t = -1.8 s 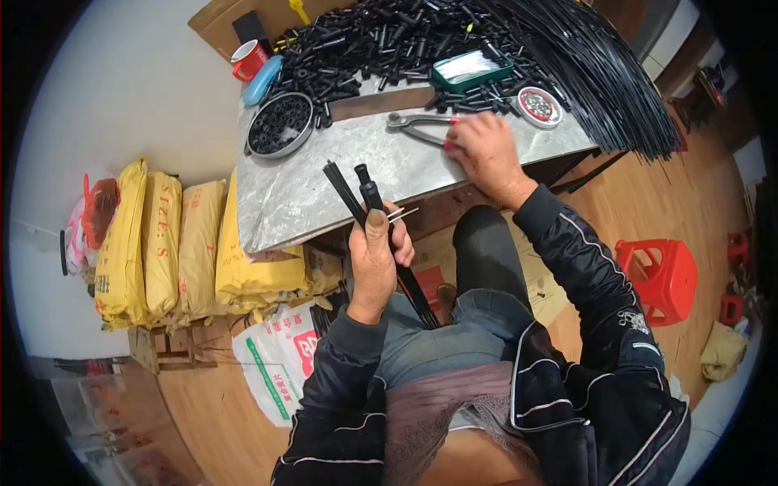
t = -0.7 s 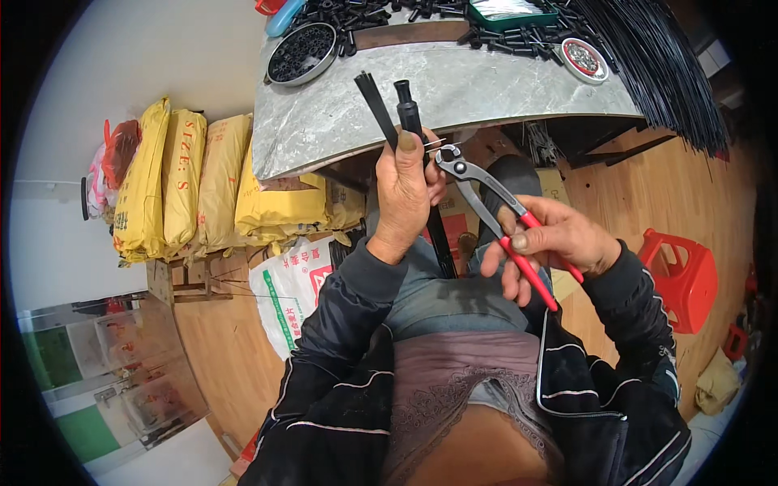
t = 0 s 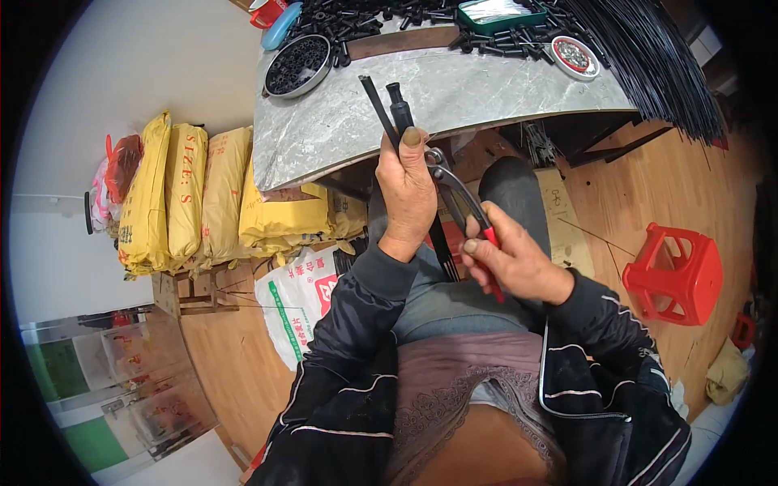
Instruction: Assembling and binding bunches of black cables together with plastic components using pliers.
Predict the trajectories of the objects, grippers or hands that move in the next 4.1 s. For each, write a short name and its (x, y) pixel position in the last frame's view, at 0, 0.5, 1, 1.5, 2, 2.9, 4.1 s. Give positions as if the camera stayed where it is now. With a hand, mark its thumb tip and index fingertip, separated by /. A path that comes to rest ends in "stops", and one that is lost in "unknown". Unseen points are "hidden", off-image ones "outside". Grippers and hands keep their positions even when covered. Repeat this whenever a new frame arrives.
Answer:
red-handled pliers: (474, 219) (488, 118) (477, 120) (502, 180) (507, 181) (513, 167) (511, 225)
bunch of black rods with plastic fitting: (422, 188) (434, 188) (431, 190) (422, 186) (428, 188) (430, 189) (440, 196)
left hand: (412, 132)/(424, 141) (419, 133)/(439, 141) (411, 136)/(438, 145) (399, 133)/(425, 143) (411, 135)/(436, 147) (414, 133)/(436, 148) (426, 144)/(450, 159)
right hand: (467, 248)/(471, 239) (465, 171)/(477, 140) (446, 159)/(471, 141) (519, 196)/(522, 175) (528, 192)/(531, 177) (545, 187)/(535, 163) (527, 251)/(523, 255)

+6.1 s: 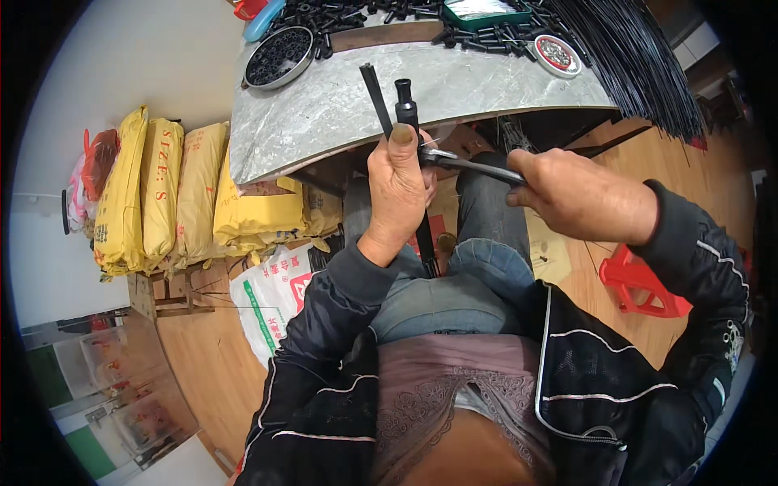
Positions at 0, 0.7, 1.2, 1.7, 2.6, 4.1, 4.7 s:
red-handled pliers: (501, 175) (505, 144) (490, 202) (497, 200) (512, 187) (506, 210) (500, 207)
left hand: (399, 126)/(432, 151) (417, 124)/(421, 146) (421, 122)/(424, 149) (408, 121)/(434, 147) (410, 132)/(438, 144) (421, 137)/(449, 154) (410, 126)/(444, 156)
right hand: (515, 205)/(532, 189) (547, 156)/(539, 128) (500, 228)/(501, 215) (515, 231)/(514, 227) (535, 206)/(526, 199) (538, 234)/(517, 231) (521, 234)/(499, 225)

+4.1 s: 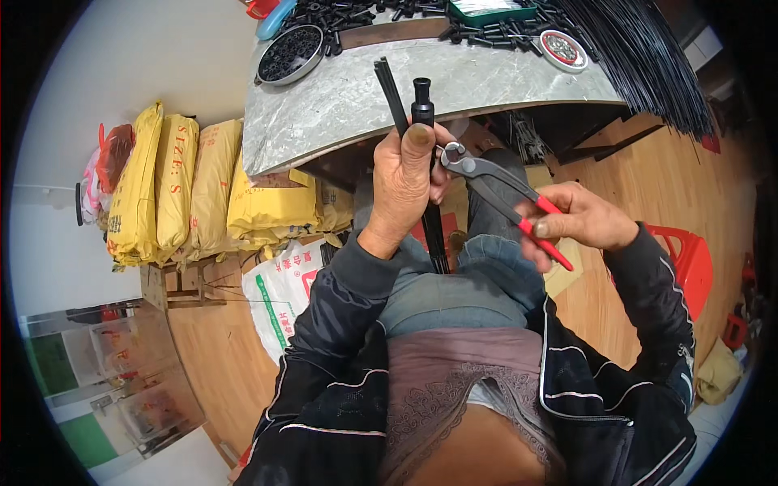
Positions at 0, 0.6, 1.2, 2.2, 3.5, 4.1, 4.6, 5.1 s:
red-handled pliers: (511, 202) (503, 198) (501, 196) (546, 95) (563, 18) (464, 91) (443, 104) (443, 106)
bunch of black rods with plastic fitting: (428, 182) (425, 176) (419, 175) (418, 166) (428, 152) (401, 164) (395, 176) (398, 177)
left hand: (420, 125)/(453, 144) (410, 115)/(447, 146) (404, 112)/(443, 142) (395, 98)/(436, 136) (410, 90)/(445, 124) (373, 108)/(415, 111) (367, 115)/(412, 115) (372, 117)/(414, 116)
right hand: (542, 226)/(522, 223) (524, 224)/(503, 216) (525, 245)/(520, 215) (548, 118)/(549, 110) (564, 31)/(577, 43) (436, 91)/(436, 120) (405, 113)/(407, 138) (409, 115)/(413, 140)

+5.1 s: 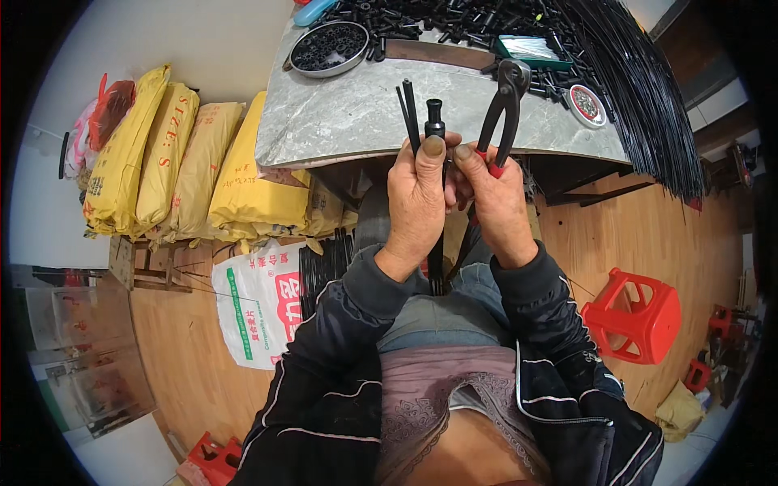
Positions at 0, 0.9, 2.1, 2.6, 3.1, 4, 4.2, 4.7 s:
red-handled pliers: (494, 143) (499, 147) (582, 80) (577, 83) (577, 78) (496, 143) (502, 142) (507, 134)
bunch of black rods with plastic fitting: (435, 200) (436, 204) (455, 186) (454, 186) (457, 185) (441, 206) (446, 208) (460, 214)
left hand: (431, 138)/(457, 144) (432, 139)/(463, 150) (449, 123)/(470, 155) (450, 124)/(470, 155) (453, 126)/(473, 155) (436, 147)/(465, 157) (446, 154)/(468, 153) (464, 160)/(474, 175)
right hand: (462, 144)/(456, 168) (464, 145)/(448, 158) (589, 98)/(594, 101) (586, 100)/(590, 102) (586, 96)/(589, 96) (473, 154)/(466, 168) (474, 150)/(459, 163) (481, 133)/(469, 144)

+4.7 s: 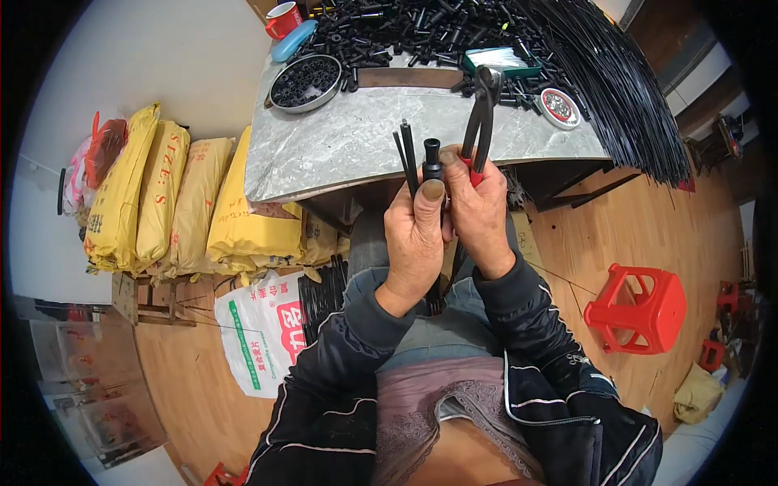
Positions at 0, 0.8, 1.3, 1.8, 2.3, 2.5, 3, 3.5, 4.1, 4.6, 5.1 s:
red-handled pliers: (475, 148) (461, 163) (463, 164) (463, 165) (485, 240) (495, 251) (500, 253) (491, 250) (496, 233) (472, 119) (479, 122)
bunch of black rods with plastic fitting: (434, 231) (416, 224) (415, 222) (418, 221) (413, 221) (419, 221) (424, 221) (417, 219) (421, 219) (384, 184) (419, 192)
left hand: (431, 180)/(446, 192) (400, 163)/(429, 165) (398, 162)/(429, 164) (406, 162)/(438, 170) (392, 151)/(436, 187) (404, 151)/(446, 193) (410, 153)/(450, 195) (396, 147)/(440, 188) (408, 150)/(443, 185) (394, 118)/(387, 135) (250, 127)/(276, 146)
right hand: (449, 150)/(440, 162) (437, 175)/(430, 191) (436, 177)/(428, 186) (432, 177)/(426, 178) (482, 267)/(470, 264) (489, 272)/(472, 273) (495, 269)/(480, 278) (484, 263)/(479, 270) (489, 258)/(492, 258) (459, 137)/(480, 120) (515, 239)/(488, 214)

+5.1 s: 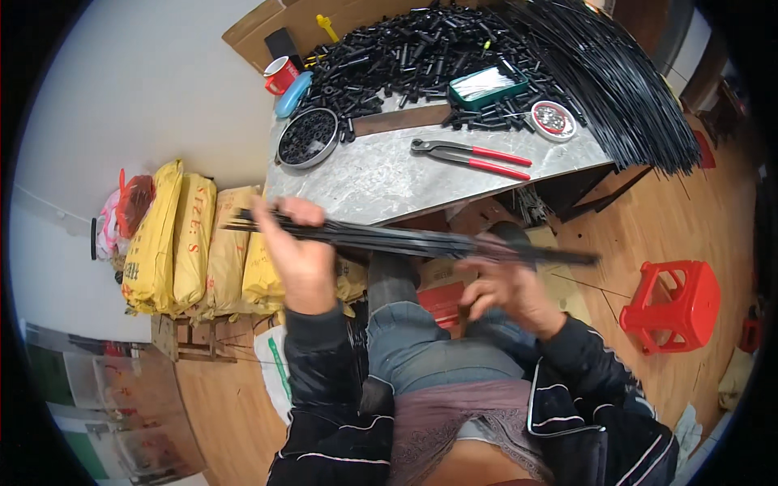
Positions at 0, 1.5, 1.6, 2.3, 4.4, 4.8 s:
bunch of black rods with plastic fitting: (407, 241) (434, 286) (432, 285) (429, 287) (434, 266) (438, 266)
left hand: (253, 200)/(278, 214) (405, 227)/(423, 246) (416, 244)/(424, 256) (418, 235)/(430, 248) (400, 206)/(410, 202) (407, 200)/(412, 201)
right hand: (508, 271)/(482, 248) (440, 265)/(442, 268) (441, 271)/(443, 273) (426, 264)/(431, 260) (425, 247)/(426, 249) (428, 244)/(429, 246)

